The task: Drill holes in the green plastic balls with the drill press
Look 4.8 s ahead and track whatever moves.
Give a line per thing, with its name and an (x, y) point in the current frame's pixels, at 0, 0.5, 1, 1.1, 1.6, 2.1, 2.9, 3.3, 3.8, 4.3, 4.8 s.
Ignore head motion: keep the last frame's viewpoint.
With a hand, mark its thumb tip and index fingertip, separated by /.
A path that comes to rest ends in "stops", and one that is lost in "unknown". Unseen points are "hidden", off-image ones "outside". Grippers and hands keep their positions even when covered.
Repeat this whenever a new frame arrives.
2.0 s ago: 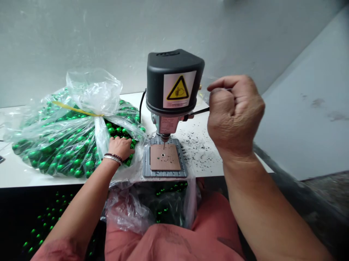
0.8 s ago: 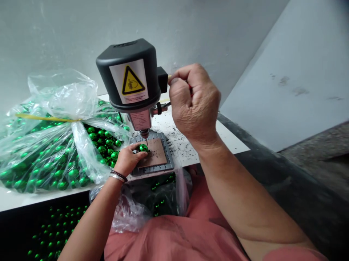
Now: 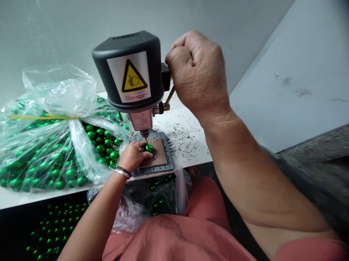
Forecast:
drill press feed lever with red grip: (173, 90) (180, 111) (178, 122) (178, 123) (173, 125) (177, 98) (179, 100) (181, 99) (181, 100) stops
shiny green plastic ball: (149, 149) (149, 149) (150, 149) (149, 149) (149, 150) (152, 175) hidden hidden hidden hidden hidden
shiny green plastic ball: hidden hidden hidden hidden hidden hidden (139, 152) (144, 150) (147, 149) stops
left hand: (151, 154)/(147, 144) (150, 154)/(148, 145) (150, 154)/(150, 145) (150, 155)/(149, 146) (150, 155)/(150, 146) (153, 184)/(151, 169) (140, 154)/(139, 145) (147, 154)/(143, 146) (150, 154)/(147, 144) (151, 151)/(148, 144) (152, 152)/(151, 145)
right hand: (175, 51)/(171, 65) (185, 104)/(172, 99) (181, 124)/(172, 112) (181, 127)/(171, 114) (179, 135)/(169, 122) (184, 73)/(168, 73) (183, 77)/(171, 79) (186, 77)/(172, 77) (186, 78)/(172, 78) (184, 80)/(171, 80) (183, 85)/(171, 85)

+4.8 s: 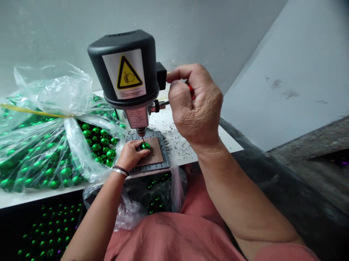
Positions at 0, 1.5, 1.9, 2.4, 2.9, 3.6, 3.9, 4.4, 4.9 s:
drill press feed lever with red grip: (175, 100) (171, 102) (171, 97) (172, 98) (171, 100) (174, 100) (174, 99) (175, 98) (172, 93)
shiny green plastic ball: (146, 147) (145, 148) (144, 171) hidden hidden hidden hidden hidden hidden
shiny green plastic ball: hidden hidden hidden hidden hidden (132, 146) (133, 146) (138, 147) (143, 147)
left hand: (149, 151)/(147, 144) (149, 152)/(148, 144) (145, 178)/(148, 160) (114, 154)/(117, 144) (109, 144)/(105, 144) (138, 151)/(135, 141) (131, 143)/(135, 145) (143, 149)/(141, 144) (147, 151)/(144, 145)
right hand: (177, 83)/(165, 83) (177, 91)/(168, 81) (175, 76)/(164, 71) (176, 76)/(165, 75) (175, 77)/(166, 81) (174, 76)/(167, 86) (174, 80)/(166, 85) (175, 76)/(167, 84) (168, 63)/(170, 76)

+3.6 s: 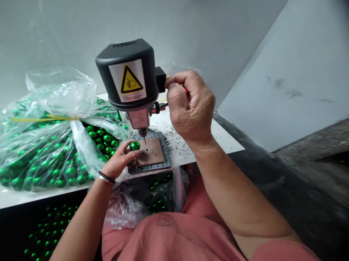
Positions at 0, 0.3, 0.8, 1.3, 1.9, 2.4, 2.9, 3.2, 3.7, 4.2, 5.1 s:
drill press feed lever with red grip: (173, 102) (173, 102) (173, 101) (171, 96) (174, 105) (172, 120) (171, 122) (171, 97) stops
shiny green plastic ball: (135, 146) (135, 147) (140, 147) (145, 148) (147, 148) (147, 148) (148, 148) (149, 159) hidden hidden hidden
shiny green plastic ball: hidden (130, 159) hidden hidden hidden hidden hidden (140, 161) (141, 156) (142, 153) (144, 147)
left hand: (140, 151)/(138, 142) (133, 143)/(137, 145) (145, 149)/(143, 145) (149, 151)/(146, 145) (150, 150)/(148, 148) (150, 151)/(148, 148) (150, 151)/(149, 148) (151, 165)/(150, 156) (144, 159)/(138, 151) unknown
right hand: (172, 81)/(166, 89) (172, 84)/(166, 89) (173, 81)/(166, 88) (166, 69)/(168, 81) (174, 90)/(165, 94) (174, 121)/(166, 112) (175, 122)/(167, 112) (170, 73)/(161, 74) (171, 77)/(161, 79) (173, 78)/(163, 85) (171, 66)/(166, 80)

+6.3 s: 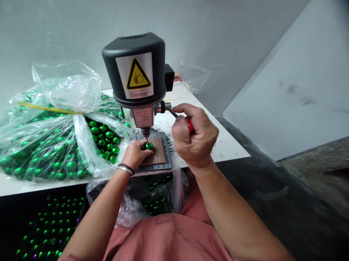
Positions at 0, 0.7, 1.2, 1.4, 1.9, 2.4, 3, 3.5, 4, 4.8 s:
drill press feed lever with red grip: (178, 117) (175, 121) (178, 100) (178, 100) (179, 102) (180, 101) (179, 103) (180, 102) (181, 100) (179, 93)
shiny green plastic ball: (148, 147) (148, 146) (147, 153) (152, 183) hidden hidden hidden hidden hidden hidden
shiny green plastic ball: hidden hidden hidden hidden hidden hidden (123, 139) (142, 150) (147, 147) (148, 147)
left hand: (152, 151)/(152, 143) (151, 151)/(152, 144) (150, 160)/(149, 149) (145, 164)/(143, 153) (117, 153)/(121, 148) (111, 140)/(112, 134) (121, 138)/(124, 137) (146, 153)/(143, 149) (149, 150)/(147, 143) (148, 150)/(148, 142)
right hand: (181, 120)/(171, 111) (177, 131)/(171, 121) (182, 77)/(171, 78) (181, 80)/(169, 80) (182, 83)/(171, 84) (183, 86)/(173, 89) (183, 88)/(174, 93) (181, 89)/(175, 95) (182, 82)/(176, 91) (178, 59)/(179, 79)

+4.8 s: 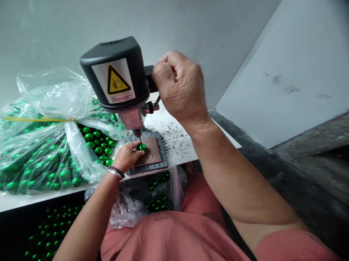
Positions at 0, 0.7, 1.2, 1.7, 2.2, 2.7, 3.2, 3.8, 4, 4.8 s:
drill press feed lever with red grip: (161, 94) (163, 103) (163, 105) (166, 103) (166, 103) (162, 112) (163, 121) (163, 119) (163, 103) (163, 103)
right hand: (156, 63)/(159, 82) (160, 89)/(155, 94) (161, 90)/(157, 100) (162, 86)/(157, 97) (163, 86)/(158, 97) (165, 110)/(156, 110) (165, 126)/(157, 119) (167, 119)/(158, 114) (162, 86)/(152, 88) (163, 85)/(152, 91)

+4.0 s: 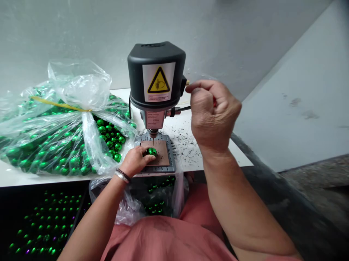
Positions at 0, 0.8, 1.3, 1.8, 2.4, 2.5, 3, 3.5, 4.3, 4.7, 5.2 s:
drill press feed lever with red grip: (194, 107) (195, 108) (193, 100) (190, 95) (189, 95) (189, 95) (196, 107) (191, 121) (185, 125) (192, 107) (192, 104)
shiny green plastic ball: hidden (148, 152) (157, 152) (154, 147) (159, 146) (160, 146) (159, 147) (156, 148) (153, 148) (152, 148) (147, 223)
left hand: (153, 158)/(153, 153) (148, 156)/(145, 145) (152, 157)/(151, 148) (149, 150)/(148, 145) (153, 151)/(152, 144) (154, 151)/(153, 144) (157, 152)/(156, 144) (156, 152)/(156, 143) (156, 152)/(156, 147) (155, 153)/(155, 146) (126, 146)/(127, 142)
right hand: (198, 91)/(185, 91) (199, 90)/(186, 94) (201, 72)/(187, 86) (197, 59)/(188, 78) (195, 55)/(198, 75) (196, 54)/(197, 74) (199, 93)/(186, 97) (191, 123)/(182, 116) (186, 135)/(180, 129) (197, 99)/(186, 96) (196, 89)/(184, 89)

